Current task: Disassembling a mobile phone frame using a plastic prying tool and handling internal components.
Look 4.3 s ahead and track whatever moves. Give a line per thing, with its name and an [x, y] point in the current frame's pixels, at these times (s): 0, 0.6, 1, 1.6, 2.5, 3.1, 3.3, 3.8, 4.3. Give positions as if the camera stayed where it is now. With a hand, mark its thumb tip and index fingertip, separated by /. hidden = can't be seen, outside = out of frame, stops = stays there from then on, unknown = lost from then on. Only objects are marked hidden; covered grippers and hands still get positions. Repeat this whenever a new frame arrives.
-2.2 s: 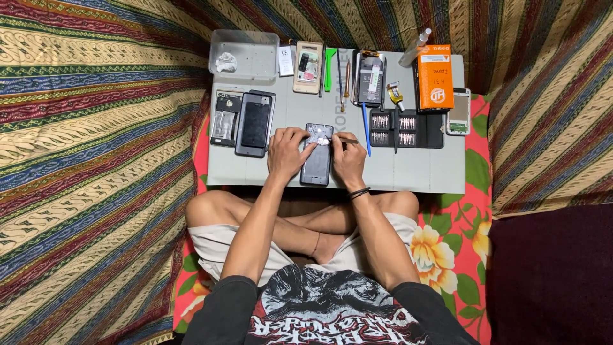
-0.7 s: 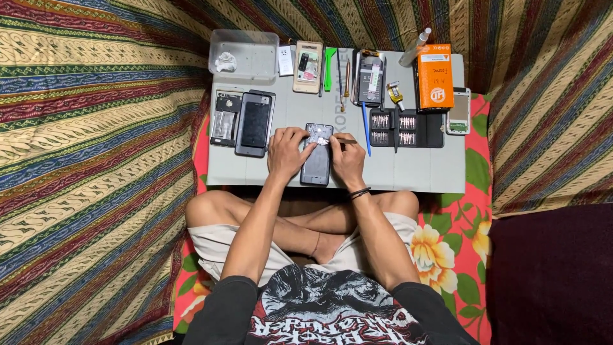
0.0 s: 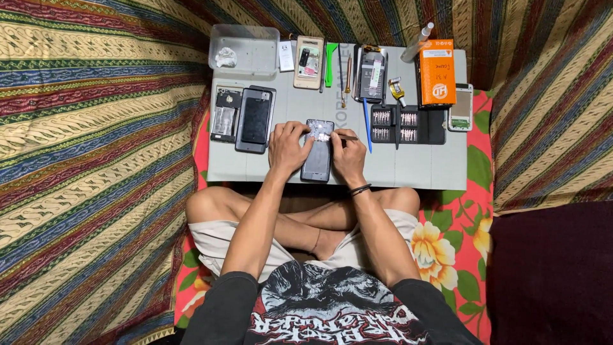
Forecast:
thin dark metal tweezers: [342, 136] [340, 138] [338, 138] [332, 140] stops
right hand: [332, 133]/[332, 133] [328, 135]/[329, 136] [327, 137]/[327, 138] [323, 138]/[323, 136] stops

